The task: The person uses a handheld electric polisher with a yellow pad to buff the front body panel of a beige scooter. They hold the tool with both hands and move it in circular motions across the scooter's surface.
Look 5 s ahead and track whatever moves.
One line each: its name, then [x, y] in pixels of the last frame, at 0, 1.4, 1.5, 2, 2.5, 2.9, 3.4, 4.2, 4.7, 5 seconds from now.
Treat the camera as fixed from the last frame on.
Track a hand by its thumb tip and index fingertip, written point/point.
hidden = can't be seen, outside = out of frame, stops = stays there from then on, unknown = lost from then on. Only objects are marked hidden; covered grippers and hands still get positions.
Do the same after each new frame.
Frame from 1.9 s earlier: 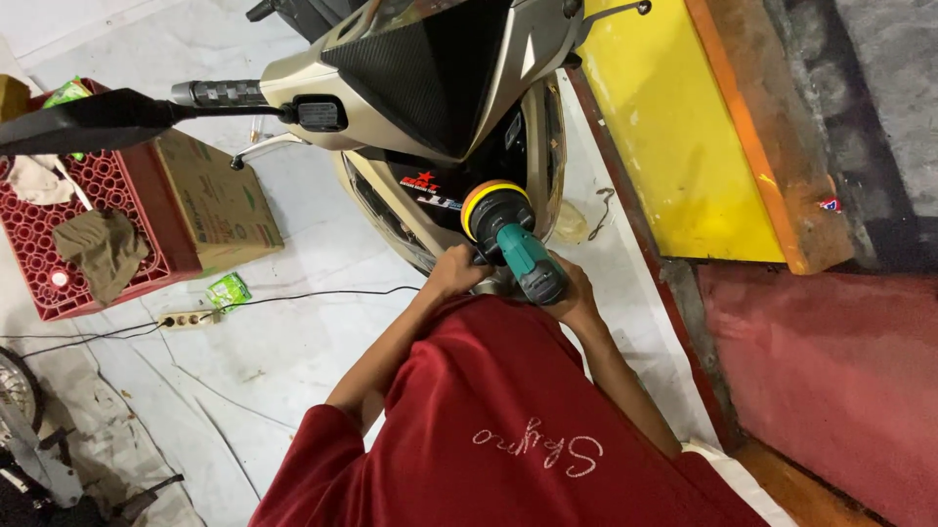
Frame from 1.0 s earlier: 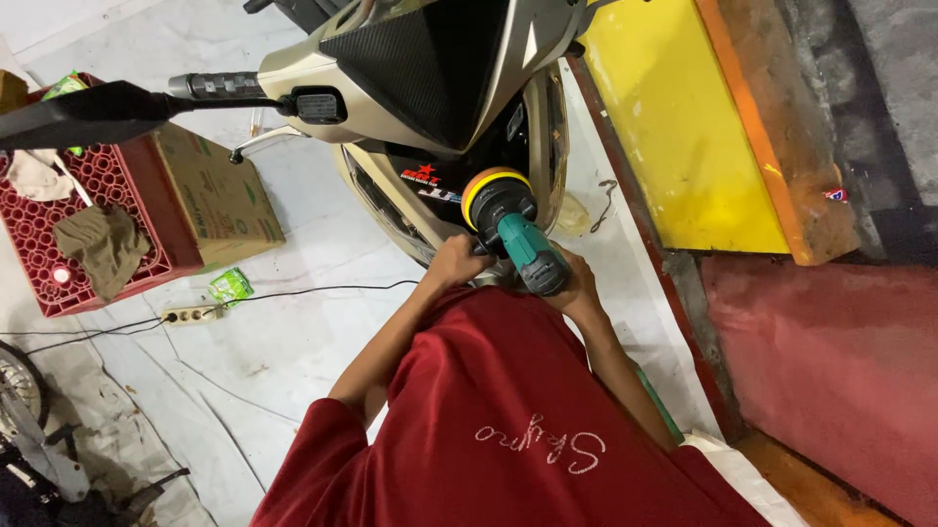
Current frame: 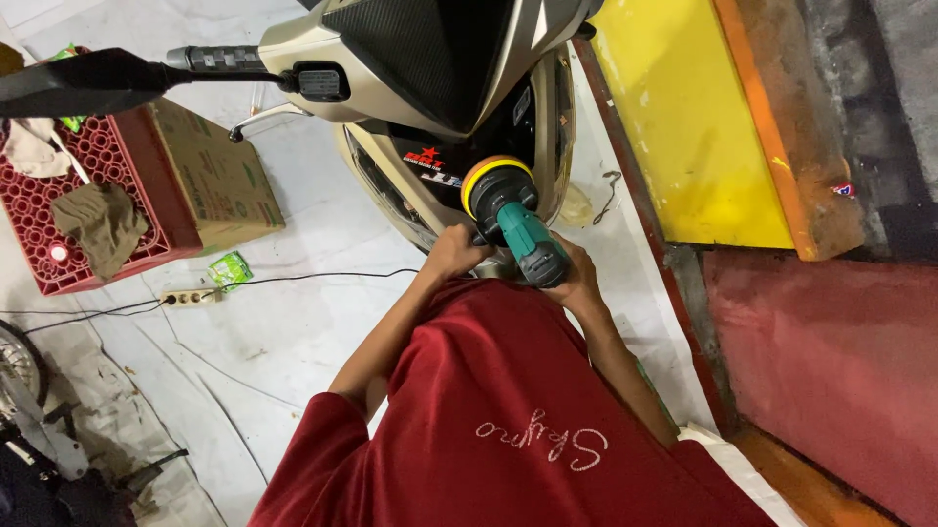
teal electric polisher with yellow pad: [513, 218] [508, 218] [509, 217] [508, 218] [509, 216] [506, 219] [504, 217] [503, 213] [503, 208] [501, 203]
right hand: [521, 267]/[533, 233] [517, 268]/[528, 231] [515, 268]/[528, 230] [516, 267]/[527, 234] [513, 271]/[528, 229] [521, 257]/[527, 227] [524, 259]/[528, 226] [533, 257]/[535, 233] [533, 261]/[536, 219] [534, 253]/[534, 214]

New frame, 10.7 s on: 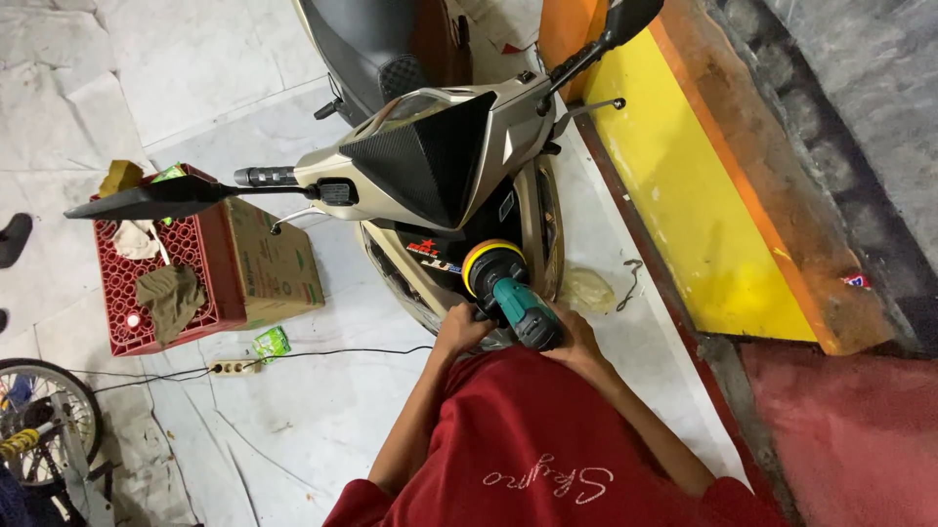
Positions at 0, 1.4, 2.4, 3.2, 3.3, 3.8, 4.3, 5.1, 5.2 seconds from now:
teal electric polisher with yellow pad: [509, 293] [506, 300] [518, 310] [521, 302] [518, 302] [510, 295] [510, 297] [518, 294] [518, 294]
left hand: [493, 322]/[486, 318] [486, 324]/[476, 320] [502, 340]/[494, 338] [505, 336]/[502, 330] [506, 333]/[500, 326] [502, 327]/[499, 323] stops
right hand: [530, 342]/[532, 297] [518, 347]/[527, 312] [533, 341]/[536, 316] [541, 337]/[538, 296] [540, 339]/[536, 295] [532, 328]/[526, 290] [532, 326]/[528, 291] stops

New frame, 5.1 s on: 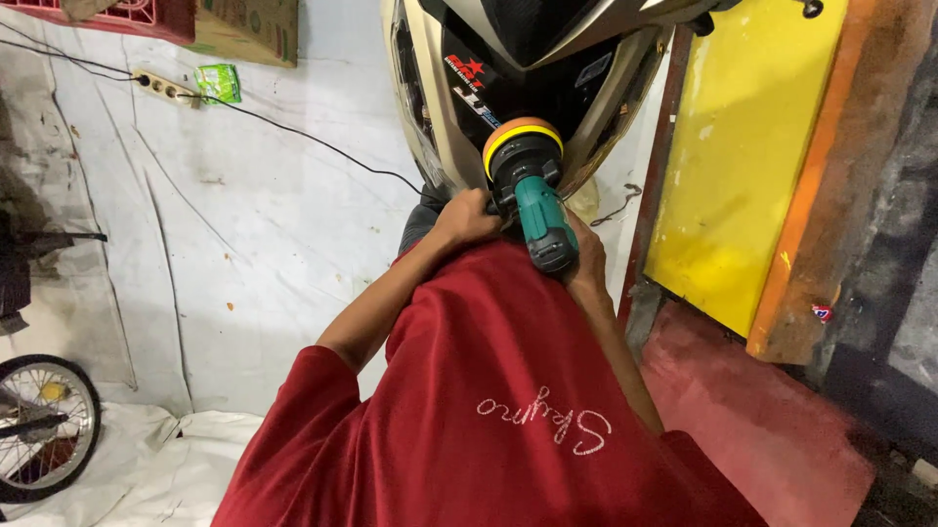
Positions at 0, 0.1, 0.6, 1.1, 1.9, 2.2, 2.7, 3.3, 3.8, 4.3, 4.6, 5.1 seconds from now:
left hand: [498, 218]/[496, 207] [502, 218]/[493, 210] [505, 216]/[495, 207] [506, 214]/[496, 205] [508, 213]/[495, 202] [500, 212]/[488, 202] [501, 209]/[489, 200] [491, 206]/[479, 197] [490, 206]/[481, 199] [492, 205]/[481, 196] [491, 206]/[483, 196] [486, 204]/[469, 198]
right hand: [541, 234]/[558, 198] [541, 233]/[558, 195] [545, 236]/[557, 198] [539, 234]/[559, 200] [536, 239]/[556, 208] [533, 233]/[550, 201] [532, 231]/[549, 199] [523, 232]/[547, 197] [524, 234]/[542, 207] [523, 230]/[546, 198] [524, 230]/[546, 198] [516, 232]/[544, 199]

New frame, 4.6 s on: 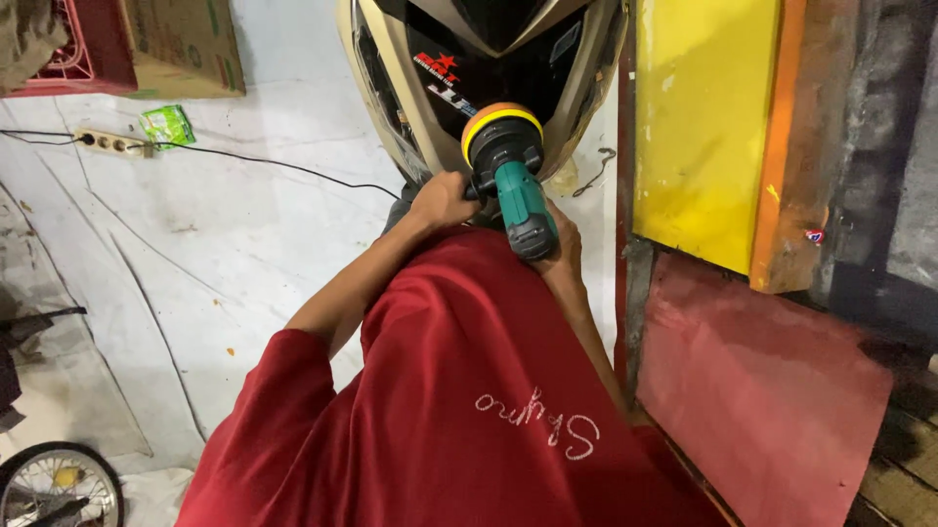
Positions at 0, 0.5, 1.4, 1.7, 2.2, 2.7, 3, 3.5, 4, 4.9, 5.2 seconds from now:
left hand: [476, 203]/[467, 194] [471, 202]/[453, 198] [461, 209]/[451, 200] [464, 207]/[455, 199] [471, 215]/[458, 216] [470, 212]/[457, 209] [469, 214]/[452, 208] [470, 214]/[459, 210] [473, 211]/[464, 204] stops
right hand: [514, 224]/[531, 187] [506, 227]/[529, 189] [503, 229]/[517, 198] [512, 236]/[533, 194] [515, 234]/[523, 201] [513, 235]/[535, 195] [516, 235]/[524, 206] [517, 232]/[524, 206] [517, 237]/[529, 199] [513, 235]/[534, 193] [519, 229]/[526, 194]

